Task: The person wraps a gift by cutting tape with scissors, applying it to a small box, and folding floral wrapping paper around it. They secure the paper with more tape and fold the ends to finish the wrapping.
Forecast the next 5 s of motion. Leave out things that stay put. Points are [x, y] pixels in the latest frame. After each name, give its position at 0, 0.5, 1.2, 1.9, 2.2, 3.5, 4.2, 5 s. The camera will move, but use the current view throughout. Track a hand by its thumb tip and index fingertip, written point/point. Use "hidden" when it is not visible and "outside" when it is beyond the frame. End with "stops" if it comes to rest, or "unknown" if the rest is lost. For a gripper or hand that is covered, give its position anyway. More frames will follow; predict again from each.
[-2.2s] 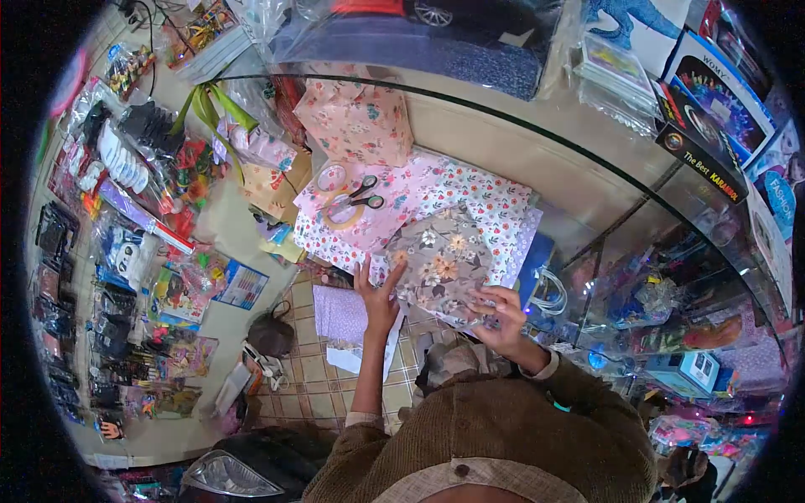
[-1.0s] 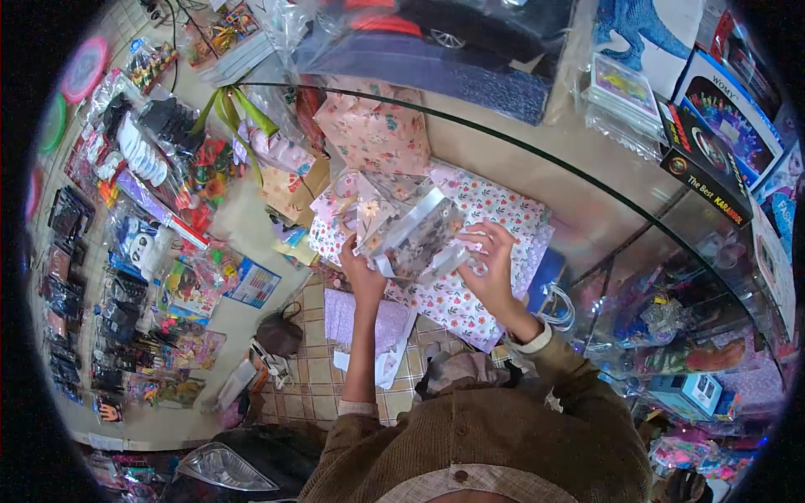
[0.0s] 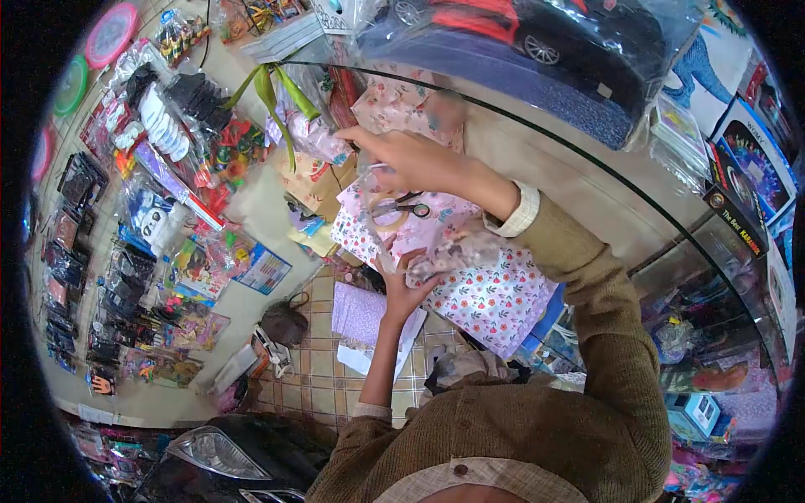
grey floral wrapping paper: [428, 245] [455, 247] [456, 246] [451, 239] [447, 231] [445, 226] stops
left hand: [437, 281]/[422, 254] [426, 280]/[417, 254] [419, 271]/[411, 248] [415, 269]/[413, 246] [408, 255]/[404, 239] [494, 274]/[504, 257] [498, 270]/[495, 238] [491, 269]/[492, 238]
right hand: [379, 172]/[343, 132] [479, 177]/[471, 140] [504, 198]/[520, 165] [505, 201]/[522, 178] [490, 204]/[507, 183] [489, 209]/[516, 185] [489, 210]/[513, 191] [495, 214]/[516, 187]

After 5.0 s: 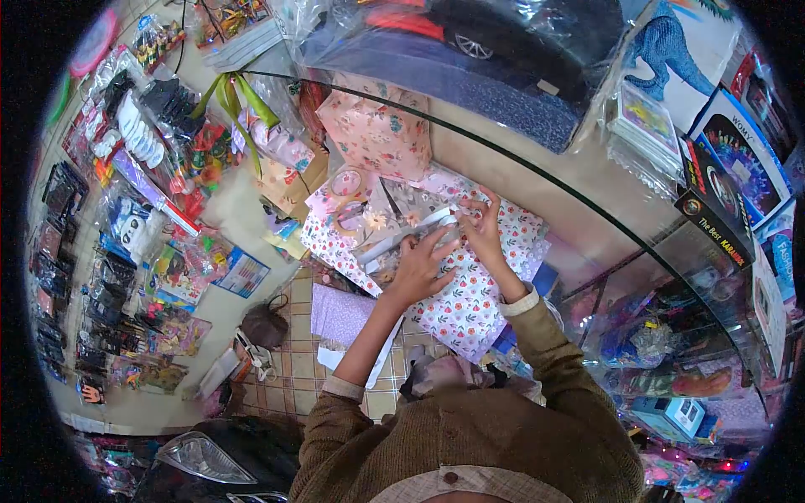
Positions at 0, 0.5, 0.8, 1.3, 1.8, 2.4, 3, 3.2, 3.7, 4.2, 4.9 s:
left hand: [455, 273]/[454, 242] [459, 302]/[466, 255] stops
right hand: [459, 216]/[481, 188] [471, 222]/[487, 196] [463, 227]/[485, 197] [463, 226]/[487, 195] [464, 226]/[485, 197] [494, 210]/[487, 205] [444, 233]/[445, 235] [448, 228]/[451, 228] [447, 226]/[453, 226] [453, 224]/[457, 222] [454, 225]/[458, 222]

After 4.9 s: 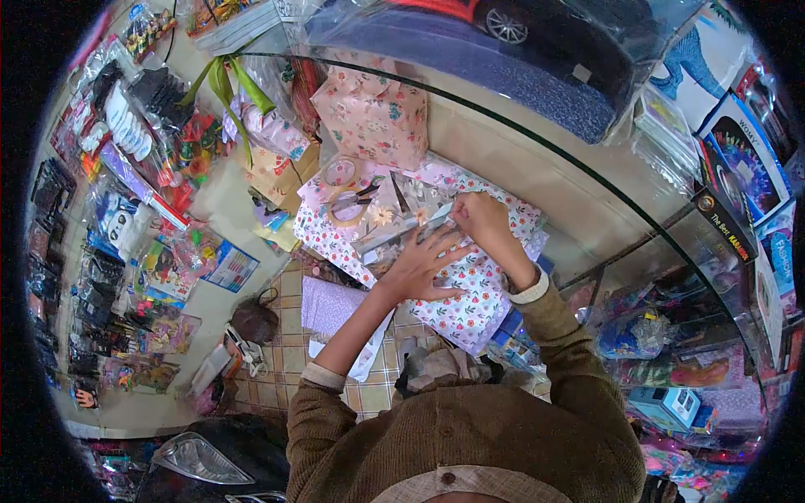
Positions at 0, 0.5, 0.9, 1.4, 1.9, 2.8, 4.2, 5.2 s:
grey floral wrapping paper: [402, 223] [402, 220] [403, 222] [404, 225] [414, 232] [421, 226] [407, 228] [407, 228]
piece of clear tape: hidden hidden hidden hidden hidden hidden [322, 249] [278, 213]
left hand: [461, 295]/[470, 248] [458, 291]/[469, 245] [458, 293]/[469, 249] [461, 294]/[473, 249] [458, 292]/[466, 245] [423, 279]/[403, 242] [331, 278]/[315, 242] [289, 232]/[265, 195]
right hand: [454, 216]/[458, 212] [456, 214]/[471, 195] [454, 218]/[461, 199] [455, 222]/[462, 206] [455, 221]/[463, 204] [461, 217]/[473, 197] [319, 249]/[320, 244] [378, 186]/[362, 175]

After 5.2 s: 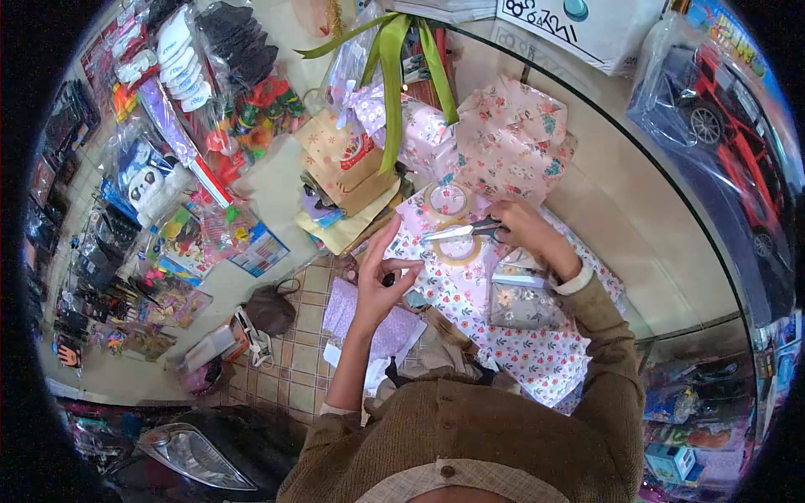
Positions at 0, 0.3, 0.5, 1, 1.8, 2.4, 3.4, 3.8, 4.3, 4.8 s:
grey floral wrapping paper: [528, 289] [528, 289] [528, 289] [528, 289] [528, 289] [528, 289] [552, 292] [552, 293] [547, 313] [531, 330]
black-handled scissors: [469, 230] [501, 241] [499, 264] [497, 267] [467, 219] [473, 221] stops
piece of clear tape: [410, 246] [427, 243] [444, 250] [451, 259] [446, 289] [497, 316] hidden hidden hidden hidden
left hand: [417, 273]/[398, 220] [425, 274]/[422, 221] [436, 283]/[443, 228] [442, 288]/[453, 233] [437, 296]/[433, 230] [492, 319]/[487, 265] [565, 344]/[574, 319] [560, 348]/[567, 311] [560, 349]/[555, 325] [562, 375]/[560, 346]
right hand: [501, 232]/[488, 217] [534, 268]/[516, 237] [540, 286]/[513, 261] [535, 280]/[512, 267] [488, 225]/[481, 208] [516, 280]/[513, 278] [564, 341]/[589, 307] [562, 348]/[582, 322] [599, 342]/[622, 320] [575, 329]/[597, 282]

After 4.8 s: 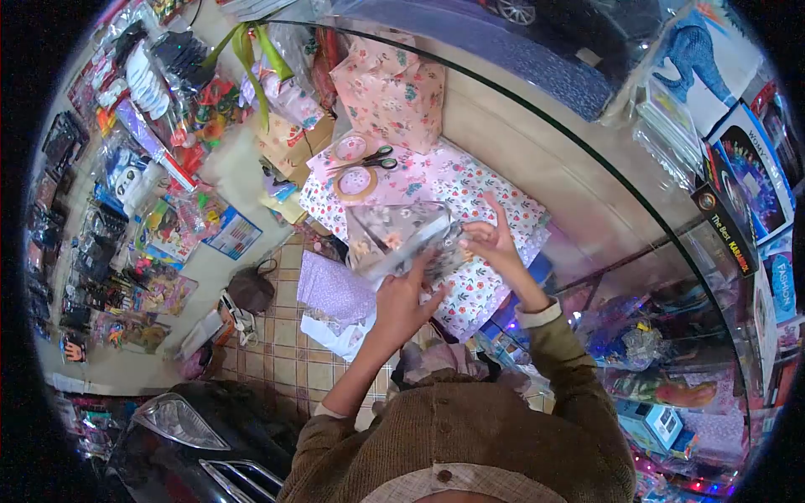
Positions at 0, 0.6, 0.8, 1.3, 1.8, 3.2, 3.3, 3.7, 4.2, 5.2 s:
grey floral wrapping paper: [405, 244] [446, 263] [433, 257] [430, 252] [426, 248] stops
piece of clear tape: hidden [377, 238] [386, 243] [399, 215] [402, 215] [382, 205] [385, 204] [379, 203] [387, 214] [386, 226]
left hand: [442, 290]/[432, 257] [377, 247]/[374, 233] [384, 249]/[382, 240] [393, 234]/[400, 207] [391, 228]/[406, 209] [377, 213]/[379, 186] [378, 214]/[379, 185] [367, 205]/[363, 180] [376, 218]/[380, 206] [382, 233]/[382, 227]
right hand: [463, 245]/[488, 196] [438, 221]/[393, 192] [418, 214]/[383, 188] [413, 229]/[416, 205] [417, 229]/[424, 228] [401, 214]/[406, 202] [400, 209]/[399, 193] [392, 211]/[393, 192] [392, 228]/[396, 228] [424, 218]/[431, 223]

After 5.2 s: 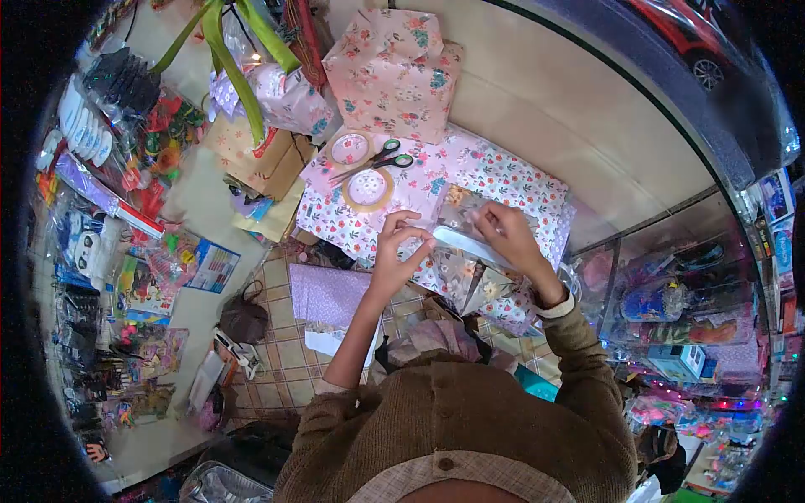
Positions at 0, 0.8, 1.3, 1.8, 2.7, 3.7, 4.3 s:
piece of clear tape: [434, 238] [438, 230] [441, 227] [442, 222] stops
left hand: [431, 246]/[429, 240] [431, 243]/[427, 226] [431, 231]/[429, 220] stops
right hand: [475, 222]/[480, 225] [453, 232]/[457, 229] [451, 233]/[456, 229] [455, 230]/[458, 224] [446, 232]/[444, 223] stops

